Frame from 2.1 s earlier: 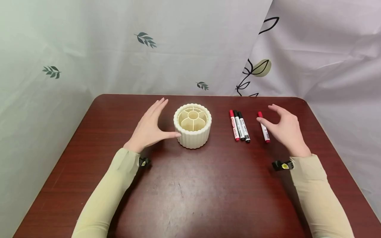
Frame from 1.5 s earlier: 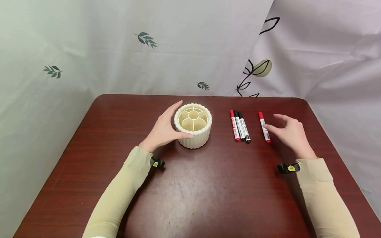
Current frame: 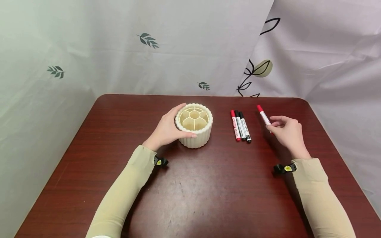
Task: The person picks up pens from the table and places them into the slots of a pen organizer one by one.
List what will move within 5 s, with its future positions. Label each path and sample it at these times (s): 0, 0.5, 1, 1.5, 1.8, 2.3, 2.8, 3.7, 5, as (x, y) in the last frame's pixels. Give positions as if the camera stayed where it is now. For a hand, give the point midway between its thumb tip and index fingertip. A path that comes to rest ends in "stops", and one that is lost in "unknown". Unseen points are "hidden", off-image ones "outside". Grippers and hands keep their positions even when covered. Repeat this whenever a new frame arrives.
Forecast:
red-capped white marker: (265, 118) (257, 112) (247, 119) (238, 101) (225, 100) (209, 109) (206, 112) (199, 105) (199, 105)
left hand: (188, 118) (188, 119) (188, 118) (188, 118) (188, 119) (188, 118) (188, 118) (180, 125) (188, 118)
right hand: (269, 122) (262, 117) (254, 117) (246, 96) (229, 91) (207, 103) (201, 110) (241, 117) (246, 129)

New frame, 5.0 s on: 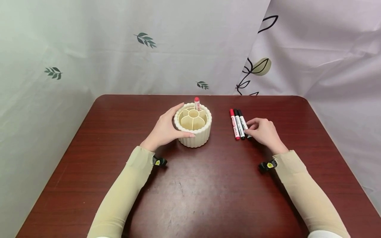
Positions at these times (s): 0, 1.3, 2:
black-capped white marker: (244, 124) (245, 109) hidden
right hand: (245, 128) (252, 111) unknown

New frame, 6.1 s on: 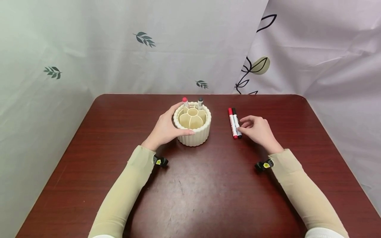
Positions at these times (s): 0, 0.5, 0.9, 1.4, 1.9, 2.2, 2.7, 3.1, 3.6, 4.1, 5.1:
black-capped white marker: (237, 123) (238, 122) (238, 121) (244, 107) (237, 109) (236, 107) (232, 99) (222, 97) (211, 103) (206, 109) (195, 102)
left hand: (186, 116) (186, 116) (186, 116) (186, 116) (186, 116) (186, 116) (186, 116) (186, 116) (186, 116) (186, 116) (180, 123)
right hand: (238, 125) (239, 125) (239, 126) (246, 113) (243, 110) (242, 105) (238, 92) (226, 88) (211, 98) (203, 108) (218, 108)

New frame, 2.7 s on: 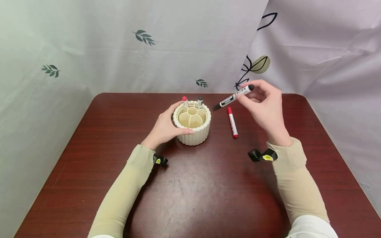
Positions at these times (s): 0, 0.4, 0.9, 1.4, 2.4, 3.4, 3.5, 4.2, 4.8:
black-capped white marker: (233, 98) (223, 96) (212, 103) (206, 109) (195, 101) stops
left hand: (185, 115) (186, 115) (186, 115) (186, 115) (180, 123) (186, 116) stops
right hand: (238, 91) (227, 87) (211, 97) (203, 107) (218, 107) (232, 111) (232, 113) (231, 125) (233, 124)

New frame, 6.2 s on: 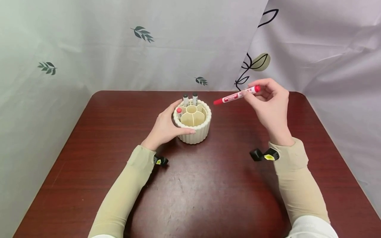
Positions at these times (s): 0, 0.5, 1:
red-capped white marker: (237, 96) (221, 94) (210, 99)
right hand: (245, 88) (226, 82) (209, 90)

